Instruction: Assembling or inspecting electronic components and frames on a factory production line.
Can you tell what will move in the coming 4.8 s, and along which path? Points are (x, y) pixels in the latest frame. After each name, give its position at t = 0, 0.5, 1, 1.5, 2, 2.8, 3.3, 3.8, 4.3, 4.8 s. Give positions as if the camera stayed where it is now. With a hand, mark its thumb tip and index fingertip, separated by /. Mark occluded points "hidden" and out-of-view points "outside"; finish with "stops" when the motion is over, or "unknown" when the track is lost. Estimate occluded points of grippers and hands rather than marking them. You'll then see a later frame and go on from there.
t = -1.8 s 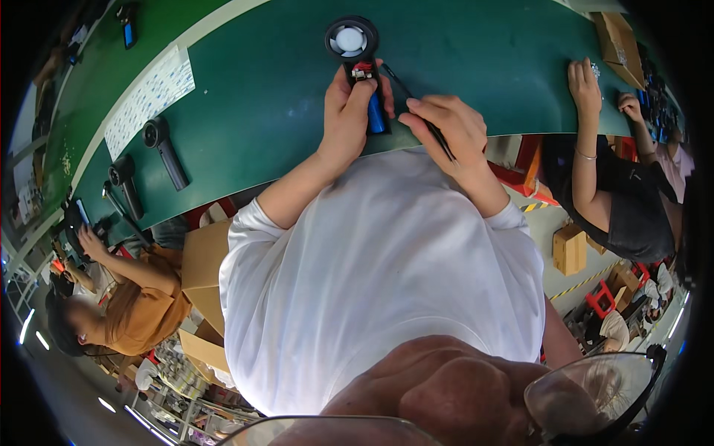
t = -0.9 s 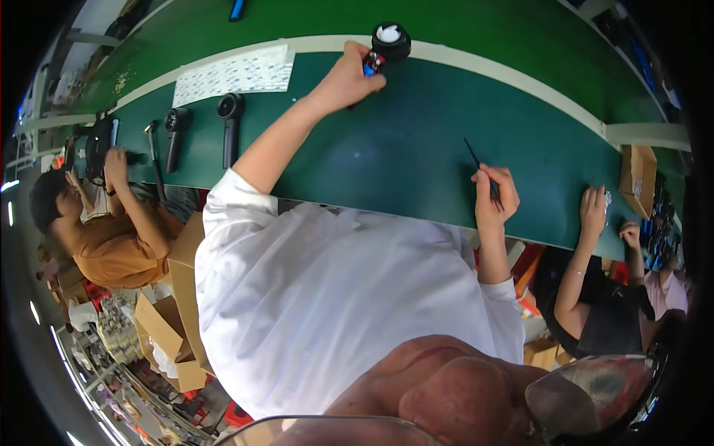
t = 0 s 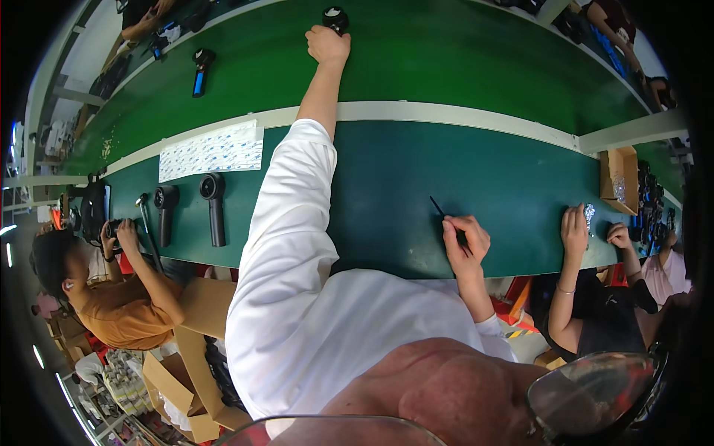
black handheld fan with exposed blue battery: (334, 28) (306, 50) (306, 50) (306, 50) (306, 50) (306, 50) (306, 50) (281, 39) (327, 57) (390, 128)
black tweezers: (450, 225) (452, 224) (453, 221) (454, 224) (436, 246) (435, 240) (437, 241) (457, 228) (456, 230) (452, 231)
left hand: (348, 38)/(319, 31) (346, 84)/(320, 59) (302, 241)/(317, 242) (402, 275)/(418, 256) (415, 249)/(424, 237) (419, 245)/(423, 231) (409, 224)/(412, 203) (295, 54)/(271, 53) (324, 84)/(308, 66) (372, 146)/(379, 121)
right hand: (446, 220)/(450, 221) (447, 219)/(452, 221) (447, 215)/(451, 217) (449, 220)/(448, 219) (419, 237)/(420, 243) (425, 237)/(421, 237) (431, 237)/(427, 238) (444, 227)/(438, 244) (441, 227)/(436, 245) (436, 227)/(431, 241)

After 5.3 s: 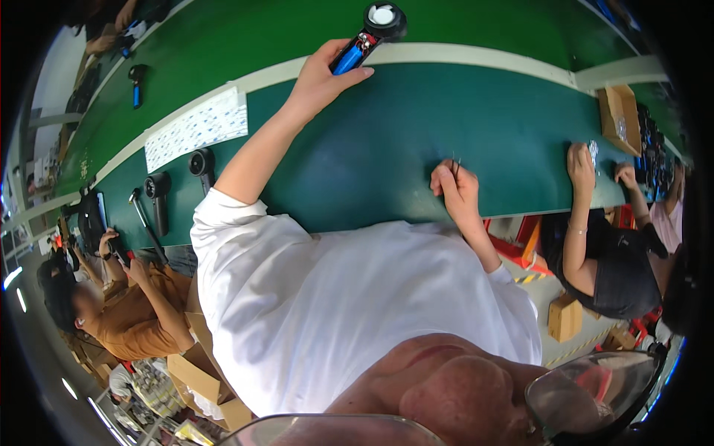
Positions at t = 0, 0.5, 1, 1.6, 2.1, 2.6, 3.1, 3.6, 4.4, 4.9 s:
black handheld fan with exposed blue battery: (366, 42) outside outside (198, 33) stops
black tweezers: (455, 169) (453, 168) (452, 167) (448, 166) (449, 157) (458, 159) (484, 162) (475, 155) (469, 156) (480, 153)
thin-framed eyeglasses: hidden hidden hidden hidden (417, 441) (449, 202) (424, 164) (423, 166) (422, 179) (427, 185)
left hand: (368, 67)/(355, 43) (295, 1)/(276, 1) (298, 2)/(265, 6) outside (250, 439)/outside (380, 156)/(381, 152) (381, 155)/(386, 138) (389, 164)/(401, 150) (387, 174)/(404, 162) (390, 177)/(407, 165)
right hand: (438, 166)/(435, 181) (437, 165)/(435, 180) (436, 164)/(435, 180) (433, 163)/(433, 178) (429, 154)/(427, 166) (445, 154)/(439, 165) (467, 163)/(461, 154) (458, 160)/(453, 157) (462, 161)/(447, 166) (469, 150)/(459, 153)

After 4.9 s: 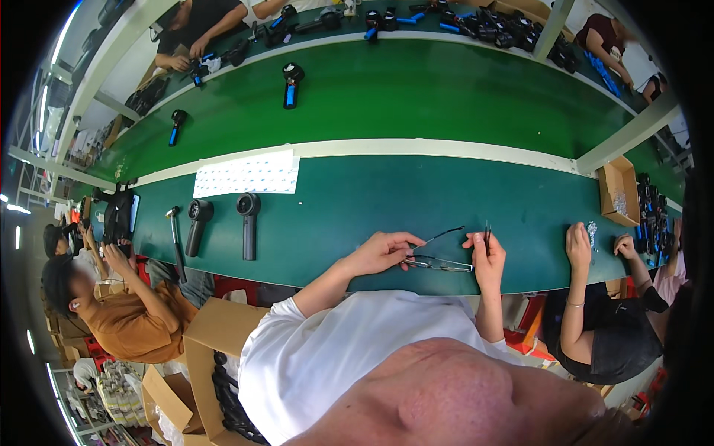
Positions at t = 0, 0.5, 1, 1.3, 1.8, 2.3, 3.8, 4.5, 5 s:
black tweezers: (488, 237) (484, 237) (491, 224) (487, 229) (479, 237) (475, 239) (472, 240) stops
thin-framed eyeglasses: (438, 263) (438, 263) (447, 248) (444, 251) (438, 261) (436, 261) (435, 260) stops
left hand: (408, 253)/(424, 245) (409, 251)/(424, 243) (415, 240)/(428, 233) (410, 243)/(423, 235) (411, 249)/(423, 239) (408, 249)/(420, 238) (406, 249)/(420, 237) (398, 247)/(412, 238) (399, 246)/(413, 236)
right hand: (478, 235)/(469, 238) (471, 235)/(467, 238) (479, 228)/(475, 228) (475, 231)/(470, 232) (468, 236)/(465, 236) (465, 239)/(463, 239) (463, 238)/(464, 240) stops

